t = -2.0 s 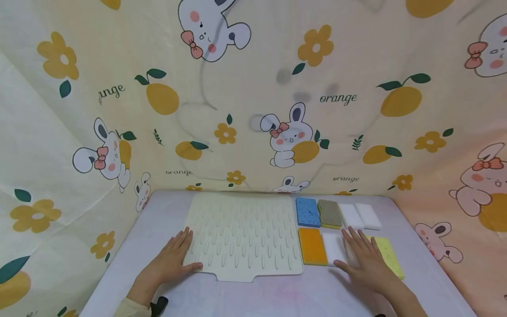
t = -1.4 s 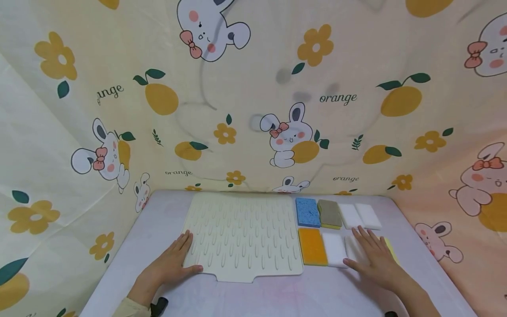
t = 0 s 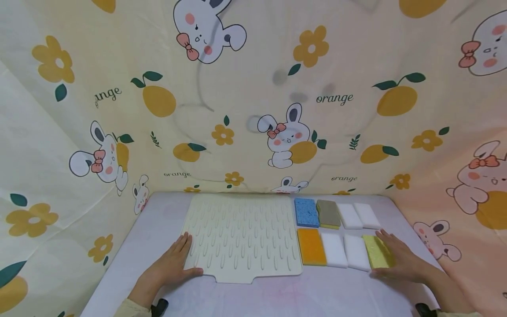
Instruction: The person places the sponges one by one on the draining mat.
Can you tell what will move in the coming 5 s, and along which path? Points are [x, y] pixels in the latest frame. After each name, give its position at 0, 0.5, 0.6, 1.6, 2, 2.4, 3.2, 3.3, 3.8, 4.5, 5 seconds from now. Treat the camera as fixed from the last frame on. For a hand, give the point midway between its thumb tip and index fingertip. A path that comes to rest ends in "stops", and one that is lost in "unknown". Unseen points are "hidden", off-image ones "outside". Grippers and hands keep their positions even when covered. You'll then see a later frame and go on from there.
yellow sponge: [379, 254] [379, 254] [379, 254] [382, 255] [383, 252] [384, 247] [360, 241] [355, 240] [332, 233] [298, 229] [279, 226]
right hand: [377, 251] [379, 252] [380, 252] [383, 253] [383, 251] [385, 246] [361, 241] [356, 240] [334, 232] [303, 226] [284, 224]

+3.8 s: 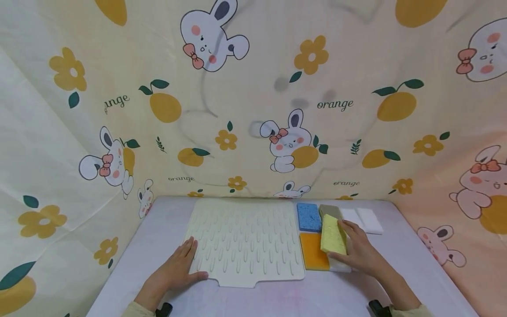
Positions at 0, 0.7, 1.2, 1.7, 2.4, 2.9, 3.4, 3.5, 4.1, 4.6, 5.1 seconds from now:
yellow sponge: [334, 235] [301, 230] [282, 228] [264, 225] [249, 220] [239, 216] [230, 214] [229, 214] [221, 212] [216, 211] [214, 209]
right hand: [337, 237] [305, 230] [286, 228] [269, 225] [253, 221] [244, 217] [236, 215] [234, 215] [227, 213] [222, 212] [220, 209]

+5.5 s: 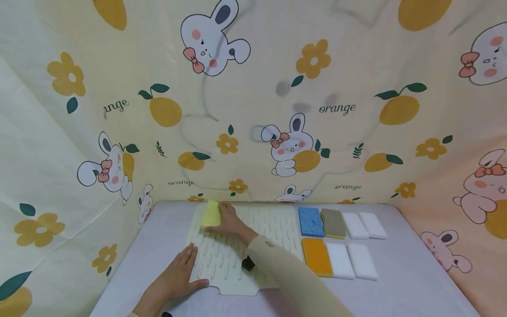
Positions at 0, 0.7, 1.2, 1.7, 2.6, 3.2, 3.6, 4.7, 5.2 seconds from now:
right hand: [217, 215] [217, 216] [215, 216] [223, 219] [242, 230] [256, 233] [266, 233] [302, 238] [322, 244]

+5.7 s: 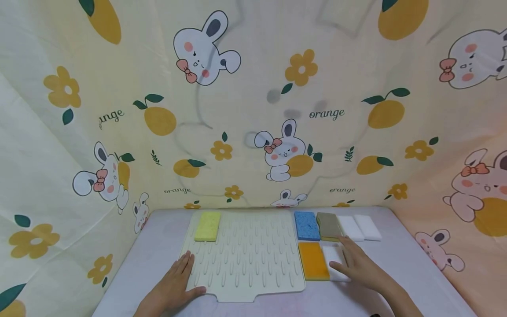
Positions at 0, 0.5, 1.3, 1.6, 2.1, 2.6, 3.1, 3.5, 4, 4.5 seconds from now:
white sponge: [357, 261] [357, 261] [357, 261] [358, 262] [358, 261] [355, 252] [337, 247] [321, 242] [305, 238] [290, 236]
right hand: [337, 250] [348, 252] [360, 259] [362, 261] [362, 261] [359, 253] [340, 247] [325, 243] [310, 239] [295, 237]

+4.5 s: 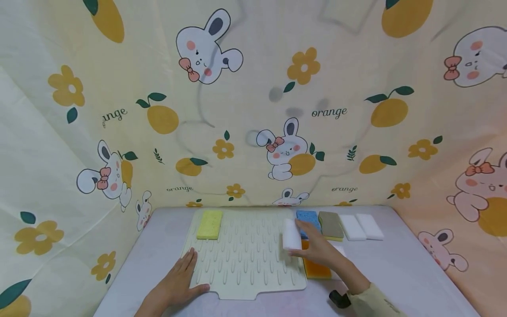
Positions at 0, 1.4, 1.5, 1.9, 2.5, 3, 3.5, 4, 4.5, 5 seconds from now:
white sponge: [292, 235] [255, 229] [252, 229] [245, 228] [236, 224] [230, 222] stops
right hand: [296, 236] [259, 230] [258, 229] [250, 229] [241, 224] [235, 222] [236, 223] stops

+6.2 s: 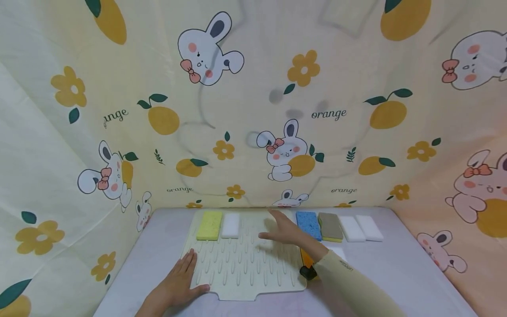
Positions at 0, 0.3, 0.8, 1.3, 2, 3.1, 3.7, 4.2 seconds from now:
right hand: [268, 222] [279, 221] [301, 222] [325, 222] [354, 222] [373, 226] stops

